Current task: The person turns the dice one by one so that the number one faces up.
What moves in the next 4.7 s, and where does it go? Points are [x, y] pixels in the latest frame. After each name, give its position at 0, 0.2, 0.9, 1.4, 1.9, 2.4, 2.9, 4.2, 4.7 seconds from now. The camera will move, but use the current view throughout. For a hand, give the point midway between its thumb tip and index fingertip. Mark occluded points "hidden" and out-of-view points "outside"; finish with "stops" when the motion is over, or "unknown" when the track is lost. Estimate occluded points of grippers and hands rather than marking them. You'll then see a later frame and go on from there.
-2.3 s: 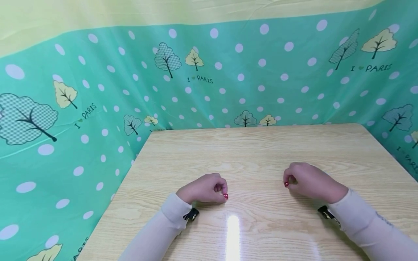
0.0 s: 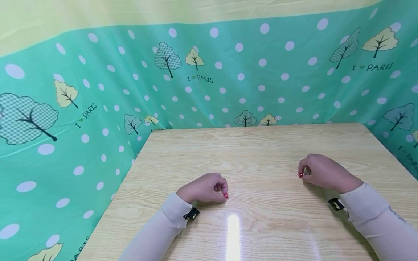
right hand: [302, 180] [302, 180] [300, 179] [298, 178] [289, 184] [286, 187] [305, 175] [328, 178] [328, 178]

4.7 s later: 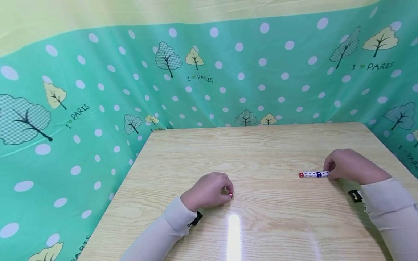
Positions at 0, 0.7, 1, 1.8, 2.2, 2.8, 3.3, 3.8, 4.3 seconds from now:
red die: [231, 195] [229, 197] [229, 197] [243, 190] [261, 183] [286, 178] [297, 175] stops
left hand: [229, 199] [226, 201] [226, 202] [242, 195] [260, 188] [285, 183] [295, 179] stops

